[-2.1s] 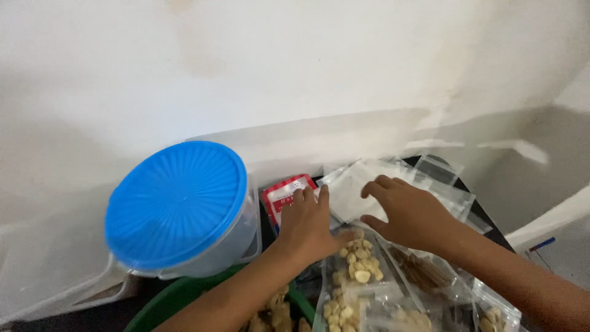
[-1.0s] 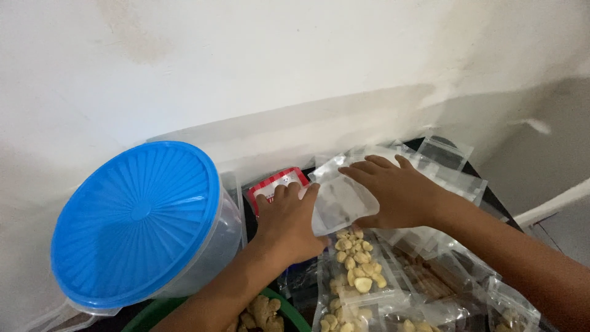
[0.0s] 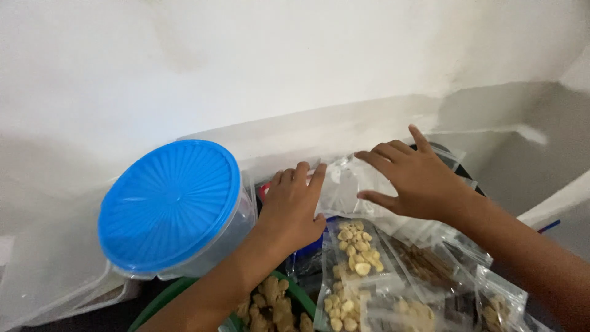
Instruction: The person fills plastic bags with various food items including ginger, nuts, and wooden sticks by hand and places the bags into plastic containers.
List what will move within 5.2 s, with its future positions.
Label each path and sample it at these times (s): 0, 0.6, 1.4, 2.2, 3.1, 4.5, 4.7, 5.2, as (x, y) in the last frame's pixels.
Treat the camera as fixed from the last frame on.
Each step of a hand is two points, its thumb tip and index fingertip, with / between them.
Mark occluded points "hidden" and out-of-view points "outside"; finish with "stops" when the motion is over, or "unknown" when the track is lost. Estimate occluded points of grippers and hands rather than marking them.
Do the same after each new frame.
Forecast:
clear plastic zip bag: (341, 186) (341, 240) outside outside outside outside outside outside
left hand: (320, 217)/(322, 168) (320, 296)/(321, 221) outside outside outside outside outside outside
right hand: (360, 196)/(360, 159) (389, 245)/(384, 229) outside outside outside outside outside outside

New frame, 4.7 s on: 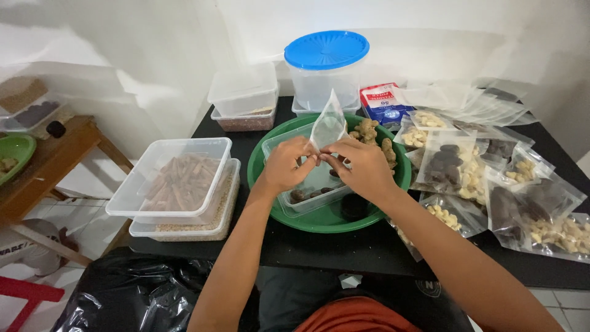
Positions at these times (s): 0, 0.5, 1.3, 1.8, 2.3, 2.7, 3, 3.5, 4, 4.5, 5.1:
clear plastic zip bag: (329, 124) (324, 127) (326, 122) (322, 112) (299, 117) (302, 120) (301, 112) (310, 137) (310, 144) (314, 148) (304, 157)
left hand: (316, 153)/(322, 158) (322, 153)/(327, 152) (313, 155)/(303, 170) (320, 150)/(313, 161) (328, 162)/(323, 164) (328, 158)/(317, 165) (328, 150)/(314, 141) (322, 159)/(335, 122) (328, 166)/(336, 129) (327, 169)/(340, 134) (311, 180)/(321, 132)
right hand: (323, 156)/(326, 151) (327, 157)/(329, 155) (334, 151)/(334, 149) (326, 156)/(319, 140) (319, 165)/(310, 133) (307, 167)/(309, 123) (322, 153)/(323, 122) (329, 139)/(333, 162) (339, 141)/(321, 145) (338, 139)/(325, 149) (331, 174)/(312, 171)

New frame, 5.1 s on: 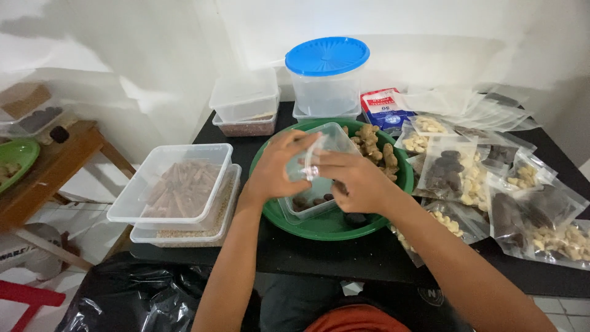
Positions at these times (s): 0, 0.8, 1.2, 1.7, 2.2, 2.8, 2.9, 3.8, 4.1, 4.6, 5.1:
clear plastic zip bag: (304, 161) (321, 162) (322, 155) (294, 121) (295, 133) (290, 138) (290, 138) (317, 148) (318, 147) (317, 149) (313, 155)
left hand: (312, 184)/(322, 137) (330, 194)/(348, 149) (328, 183)/(341, 147) (291, 123)/(305, 102) (266, 108)/(310, 113) (267, 108)/(295, 99) (272, 108)/(297, 101) (313, 144)/(319, 135) (311, 143)/(318, 139) (317, 143)/(324, 139) (324, 168)/(325, 144)
right hand: (331, 179)/(313, 175) (316, 189)/(338, 196) (322, 178)/(328, 177) (320, 163)/(316, 160) (296, 199)/(299, 182) (294, 203)/(300, 195) (299, 201)/(303, 200) (329, 158)/(320, 138) (330, 157)/(320, 143) (330, 156)/(321, 145) (323, 167)/(314, 160)

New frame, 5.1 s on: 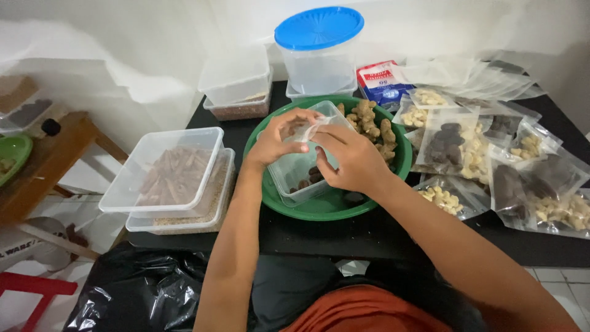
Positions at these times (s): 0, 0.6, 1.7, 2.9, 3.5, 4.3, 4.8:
clear plastic zip bag: (306, 136) (299, 138) (315, 133) (299, 108) (301, 117) (299, 118) (313, 105)
left hand: (319, 150)/(319, 124) (317, 152)/(328, 125) (315, 129)/(315, 124) (296, 106)/(323, 86) (255, 92)/(304, 84) (263, 85)/(305, 79) (263, 78)/(257, 73)
right hand: (316, 148)/(307, 142) (311, 155)/(308, 146) (325, 142)/(317, 138) (296, 161)/(294, 117) (290, 174)/(290, 117) (286, 176)/(289, 128) (297, 160)/(298, 114)

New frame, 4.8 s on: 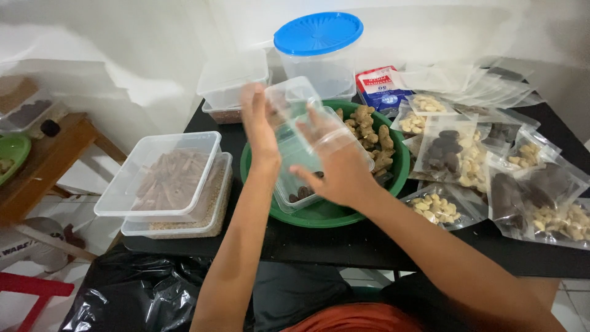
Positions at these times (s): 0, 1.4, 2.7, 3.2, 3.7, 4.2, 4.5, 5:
clear plastic zip bag: (309, 113) (314, 127) (294, 120) (292, 125) (292, 128) (297, 135) (301, 140) (305, 143)
handful of dark brown nuts: (309, 188) (309, 188) (312, 186) (312, 177) (322, 151) (336, 143) stops
left hand: (259, 86)/(254, 80) (296, 137)/(295, 100) (297, 141)/(307, 105) (314, 144)/(297, 111) (316, 140)/(285, 124) (314, 148)/(300, 130) (321, 158)/(305, 137) (322, 156)/(311, 130)
right hand: (292, 167)/(293, 122) (351, 119)/(342, 114) (303, 185)/(315, 198) (300, 182)/(311, 186) (311, 145)/(318, 153) (322, 136)/(331, 129) (320, 142)/(327, 138) (322, 127)/(335, 157)

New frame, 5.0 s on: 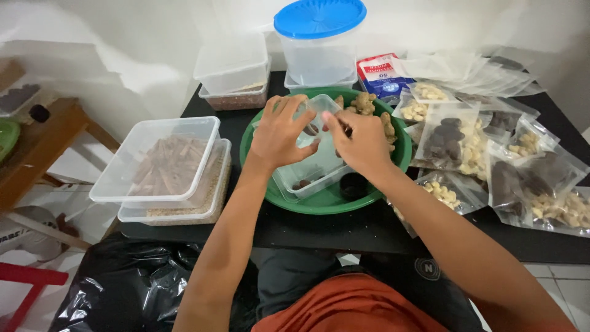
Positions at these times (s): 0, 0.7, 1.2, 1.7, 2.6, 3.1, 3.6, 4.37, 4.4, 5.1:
handful of dark brown nuts: (341, 127) (329, 143) (330, 147) (329, 150) (343, 116) (340, 140) (332, 143) (329, 111) (330, 111) (341, 140)
left hand: (323, 141)/(312, 115) (314, 146)/(321, 106) (313, 134)/(323, 105) (318, 146)/(330, 115) (329, 154)/(319, 105) (329, 142)/(320, 107) (330, 138)/(324, 106) (326, 144)/(321, 120) (326, 145)/(322, 120) (320, 145)/(324, 109)
right hand: (325, 110)/(337, 141) (308, 141)/(308, 131) (310, 155)/(305, 132) (312, 152)/(305, 152) (331, 106)/(334, 120) (322, 140)/(325, 142) (316, 148)/(343, 166) (329, 120)/(321, 102) (328, 120)/(321, 101) (331, 144)/(321, 132)

